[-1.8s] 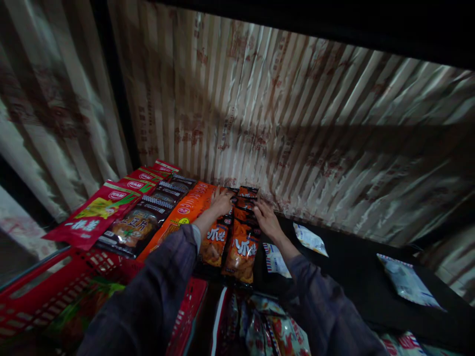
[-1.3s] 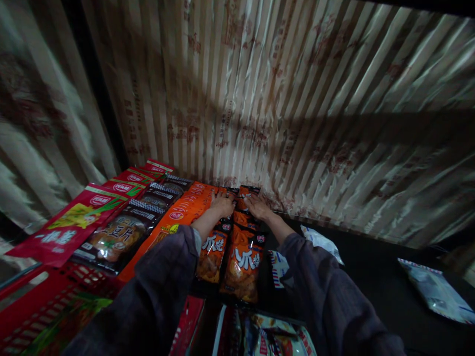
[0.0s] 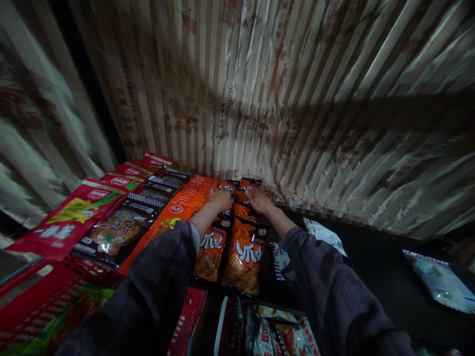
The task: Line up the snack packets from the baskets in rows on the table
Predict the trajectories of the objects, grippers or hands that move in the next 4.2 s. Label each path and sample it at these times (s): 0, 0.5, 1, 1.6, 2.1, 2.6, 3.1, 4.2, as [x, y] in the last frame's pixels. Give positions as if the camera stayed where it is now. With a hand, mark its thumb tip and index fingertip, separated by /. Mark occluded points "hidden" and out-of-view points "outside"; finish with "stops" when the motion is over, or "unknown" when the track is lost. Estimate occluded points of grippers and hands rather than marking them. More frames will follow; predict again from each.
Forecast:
left hand: [233, 200]/[231, 196] [232, 198]/[235, 195] [176, 206]/[184, 200] [171, 223]/[178, 215] stops
right hand: [244, 190]/[243, 194] [245, 190]/[242, 192] [181, 230]/[187, 214] [167, 240]/[180, 231] [167, 244]/[179, 229] [167, 239]/[182, 226] [167, 243]/[182, 227] [170, 236]/[184, 224]

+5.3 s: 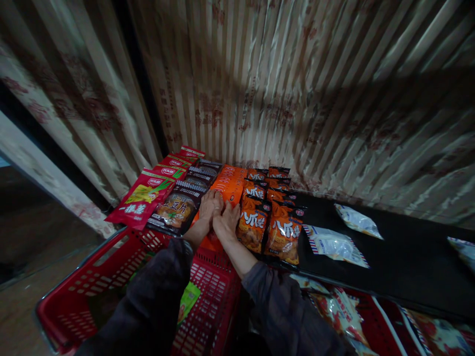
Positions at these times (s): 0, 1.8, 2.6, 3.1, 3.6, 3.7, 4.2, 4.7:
left hand: [219, 199]/[219, 193] [220, 195]/[220, 188] [221, 190]/[220, 183] [213, 200]/[211, 193] [218, 214]/[216, 198] [218, 218]/[215, 201] [218, 224]/[213, 206] [222, 224]/[215, 207]
right hand: [218, 207]/[225, 200] [223, 194]/[232, 189] [228, 191]/[236, 184] [225, 202]/[231, 188] [222, 205]/[223, 192] [220, 208]/[220, 194] [220, 210]/[221, 200] [218, 207]/[223, 198]

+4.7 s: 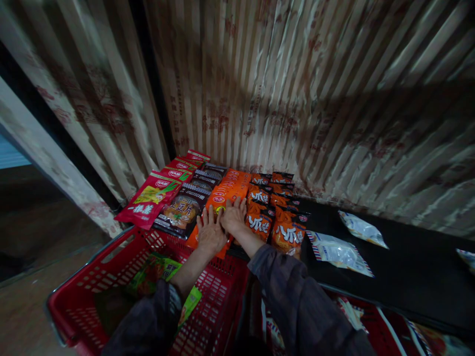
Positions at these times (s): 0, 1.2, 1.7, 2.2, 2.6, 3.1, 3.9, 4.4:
left hand: [226, 227]/[220, 210] [220, 231]/[219, 216] [224, 233]/[219, 216] [230, 229]/[224, 213] [227, 223]/[223, 210] [230, 217]/[226, 204] stops
right hand: [223, 210]/[227, 201] [222, 247]/[221, 227] [235, 241]/[233, 222] [246, 241]/[244, 224] stops

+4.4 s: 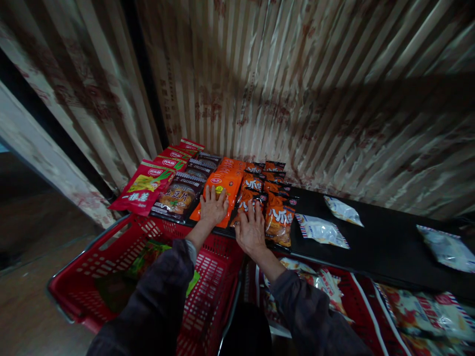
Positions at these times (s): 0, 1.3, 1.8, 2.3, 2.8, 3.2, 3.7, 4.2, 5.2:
left hand: [226, 202]/[223, 190] [226, 201]/[225, 190] [252, 213]/[252, 199] [249, 216]/[245, 201] [251, 219]/[246, 205] [251, 220]/[246, 205] [252, 220]/[247, 205] [252, 219]/[246, 205] [250, 218]/[243, 204]
right hand: [239, 225]/[238, 211] [239, 225]/[238, 209] [274, 223]/[277, 207] [268, 225]/[272, 209] stops

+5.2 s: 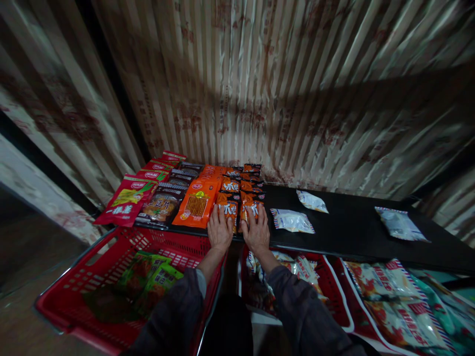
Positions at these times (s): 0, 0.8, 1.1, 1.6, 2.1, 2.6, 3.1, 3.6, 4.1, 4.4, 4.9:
left hand: [228, 218]/[222, 206] [234, 184]/[234, 176] [237, 179]/[236, 175] [235, 178]/[234, 180] [233, 180]/[234, 179] [257, 208]/[256, 197] [254, 213]/[255, 198] [255, 220]/[254, 203] [255, 224]/[254, 208] [247, 238]/[247, 219] [225, 227]/[220, 213]
right hand: [244, 221]/[248, 208] [245, 187]/[246, 177] [239, 178]/[238, 174] [236, 177]/[235, 177] [245, 173]/[244, 172] [265, 188]/[266, 183] [265, 192]/[266, 189] [267, 200]/[266, 196] [265, 209]/[265, 202] [266, 223]/[266, 212] [230, 225]/[230, 214]

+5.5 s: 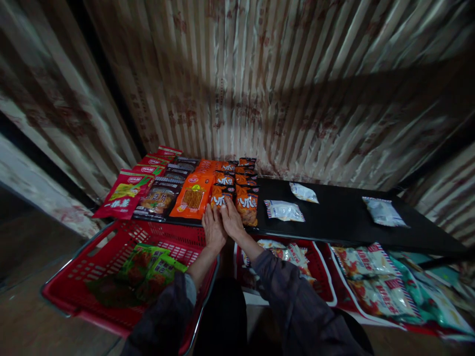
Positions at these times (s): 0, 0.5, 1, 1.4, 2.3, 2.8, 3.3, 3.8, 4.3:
white snack packet with striped edges: [284, 211] [284, 211] [284, 211] [286, 206] [309, 196] [297, 206] [292, 209] [297, 217] [302, 212]
left hand: [222, 219]/[216, 206] [248, 237]/[254, 226] [272, 230]/[271, 216] [273, 215]/[276, 210] [284, 190]/[281, 186] [292, 190]/[286, 193] [284, 187]/[278, 196] [295, 193]/[286, 198] [303, 199]/[299, 202]
right hand: [222, 204]/[223, 197] [268, 226]/[262, 216] [304, 224]/[304, 211] [293, 222]/[288, 207] [305, 201]/[300, 200] [297, 209]/[289, 210] [293, 216]/[286, 214] [309, 203]/[302, 208] [316, 200]/[313, 202]

